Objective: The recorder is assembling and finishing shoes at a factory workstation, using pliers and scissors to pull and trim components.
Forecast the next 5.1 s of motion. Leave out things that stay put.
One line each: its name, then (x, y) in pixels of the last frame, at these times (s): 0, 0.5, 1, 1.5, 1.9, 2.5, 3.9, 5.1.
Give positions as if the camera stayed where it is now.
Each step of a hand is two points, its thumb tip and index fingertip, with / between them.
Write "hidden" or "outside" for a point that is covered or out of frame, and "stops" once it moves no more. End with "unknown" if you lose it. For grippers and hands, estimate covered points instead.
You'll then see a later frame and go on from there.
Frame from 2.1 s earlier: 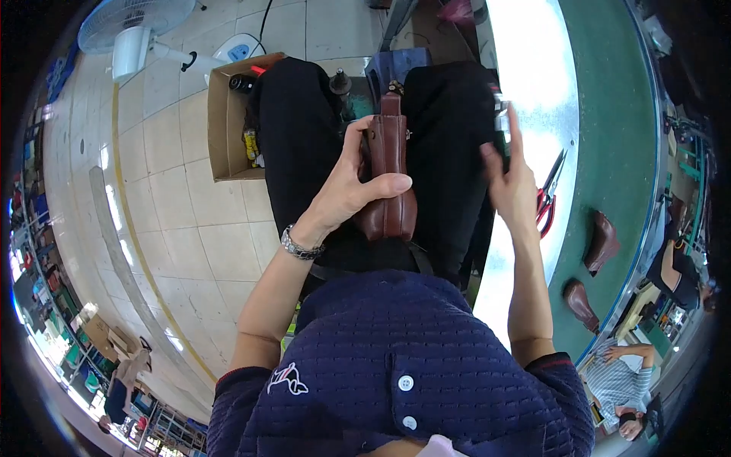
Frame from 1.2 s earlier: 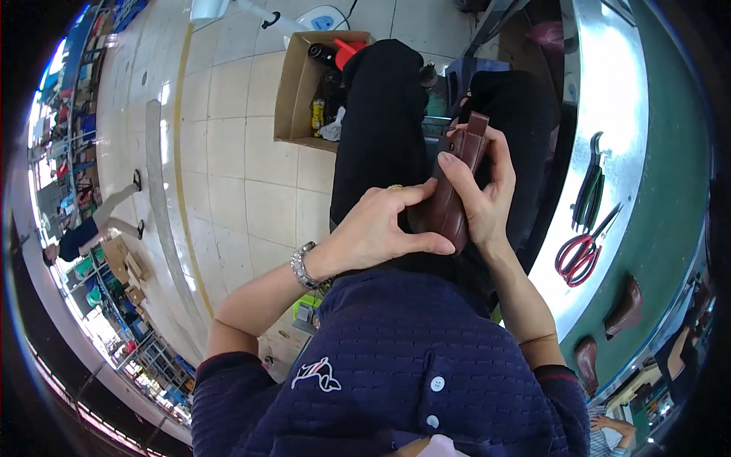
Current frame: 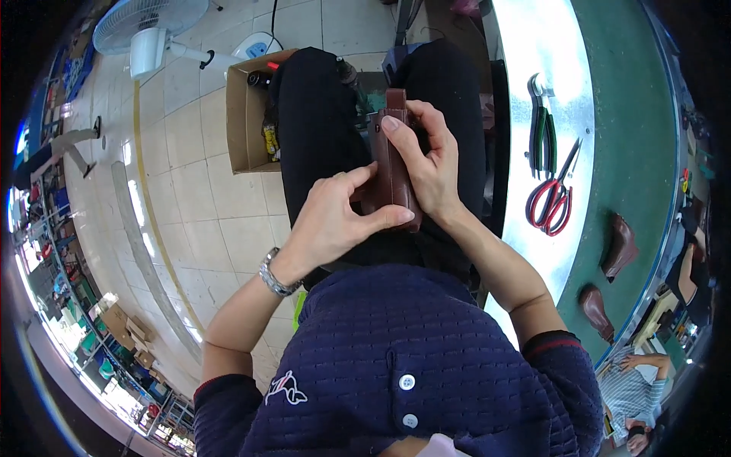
brown leather boot with white insole: (392, 166) (392, 163) (394, 161) (391, 175) (394, 165) (392, 151) (324, 119) (331, 132)
red-handled scissors: (555, 191) (555, 191) (555, 191) (555, 191) (555, 191) (555, 191) (546, 183) (479, 183)
left hand: (409, 222)/(387, 178) (408, 130)/(405, 97) (385, 111)/(402, 122) (388, 127)/(397, 130) (379, 114)/(397, 131) (391, 234)/(368, 117) (295, 71)/(316, 58) (308, 85)/(328, 88)
right hand: (389, 126)/(396, 110) (403, 123)/(397, 101) (414, 172)/(419, 111) (391, 210)/(408, 121) (416, 218)/(418, 118) (415, 222)/(417, 131) (525, 204)/(540, 205) (494, 213)/(452, 201)

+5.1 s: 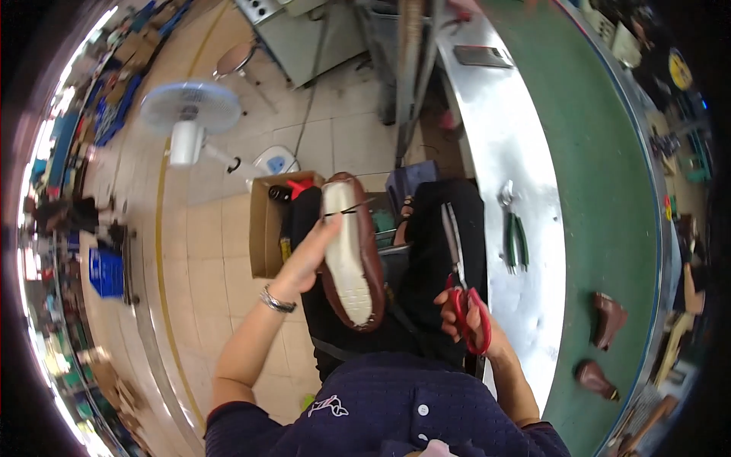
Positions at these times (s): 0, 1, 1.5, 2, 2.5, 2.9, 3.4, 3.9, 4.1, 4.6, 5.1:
brown leather boot with white insole: (351, 254) (377, 249) (372, 252) (371, 253) (372, 252) (367, 244) (367, 244) (367, 244) (367, 244) (367, 244) (364, 260)
red-handled scissors: (461, 286) (415, 271) (543, 284) (534, 290) stops
black string: (344, 211) (368, 209) (377, 215) (370, 208) (371, 216) (332, 224) (232, 241) hidden hidden hidden hidden
left hand: (335, 218)/(347, 218) (364, 252)/(352, 240) (368, 225)/(364, 210) (368, 220)/(362, 218) (370, 225)/(364, 216) (306, 234)/(301, 225) (218, 239)/(210, 227) (332, 247)/(335, 225) (468, 442)/(531, 379) (623, 351)/(623, 329) (361, 269)/(386, 246)
right hand: (469, 305)/(442, 301) (412, 276)/(430, 310) (535, 284)/(537, 293) (541, 290)/(553, 283) (531, 271)/(542, 259) (526, 270)/(536, 258) (522, 263)/(530, 251) (507, 246)/(515, 235) (505, 248)/(519, 235) (492, 239)/(513, 221) (493, 234)/(510, 216)

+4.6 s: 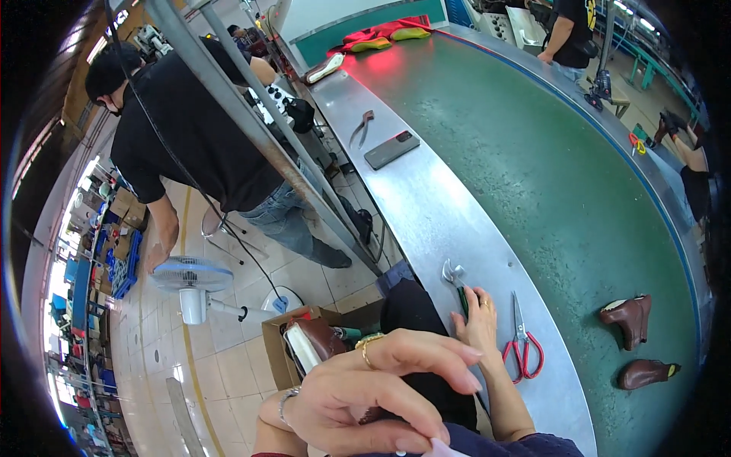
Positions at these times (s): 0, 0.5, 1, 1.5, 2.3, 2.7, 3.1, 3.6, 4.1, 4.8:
brown leather boot with white insole: (318, 352) (332, 378) (361, 317) (346, 294) (352, 307) (349, 308) (358, 305) (348, 307) (346, 320) (339, 318)
green-handled lasting pliers: (460, 292) (460, 292) (457, 317) (421, 320) (402, 296) (395, 294) (394, 303) (391, 308) (394, 313) (388, 286)
left hand: (411, 445)/(434, 421) (335, 385)/(351, 362) (358, 309)/(358, 299) (354, 272)/(353, 259) (381, 328)/(344, 279) (376, 326)/(337, 276) (380, 322)/(354, 283) (371, 324)/(351, 289) (379, 336)/(359, 303) (375, 330)/(353, 297)
right hand: (455, 316)/(468, 291) (459, 310)/(468, 286) (448, 325)/(448, 315) (419, 322)/(414, 297) (402, 314)/(395, 279) (388, 309)/(377, 278) (389, 311)/(381, 282) (396, 319)/(389, 288) (414, 323)/(387, 292) (394, 294)/(382, 259)

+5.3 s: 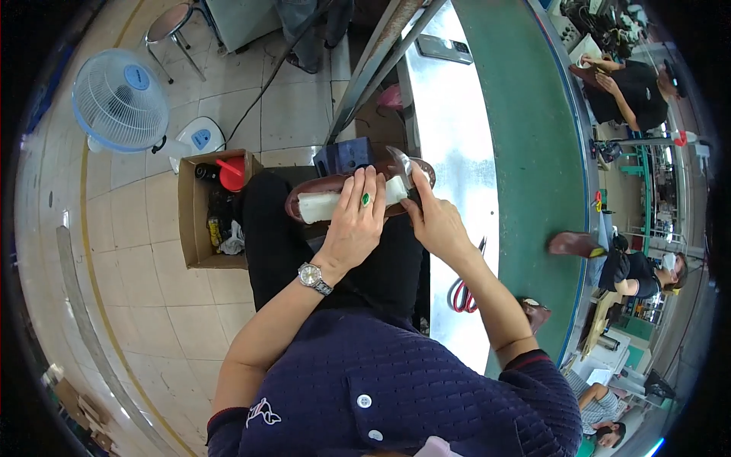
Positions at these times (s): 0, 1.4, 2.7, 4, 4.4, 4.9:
brown leather boot with white insole: (359, 193) (358, 196) (355, 192) (323, 251) (309, 257) (316, 254)
green-handled lasting pliers: (412, 192) (398, 231) (365, 210) (390, 254) (340, 277) (337, 280)
left hand: (380, 212)/(378, 177) (349, 220)/(350, 178) (321, 221)/(323, 179) (338, 287)/(288, 233) (290, 270)/(286, 269) (284, 264)/(297, 239)
right hand: (407, 202)/(414, 160) (394, 240)/(388, 204) (368, 218)/(356, 170) (387, 267)/(383, 222) (353, 295)/(326, 256) (354, 294)/(318, 262)

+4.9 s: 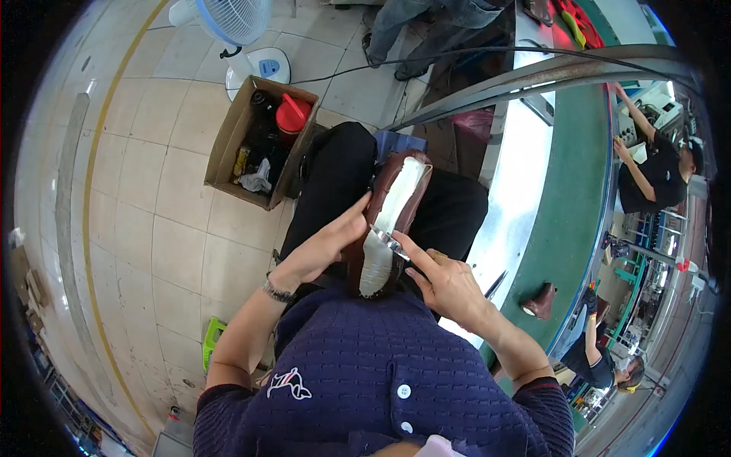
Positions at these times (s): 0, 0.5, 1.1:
green-handled lasting pliers: (405, 256) (408, 198) (404, 212)
left hand: (363, 219)/(369, 203) (386, 204)/(381, 177) (390, 214)/(377, 173)
right hand: (412, 275)/(399, 232) (421, 219)/(404, 164) (414, 227)/(397, 185)

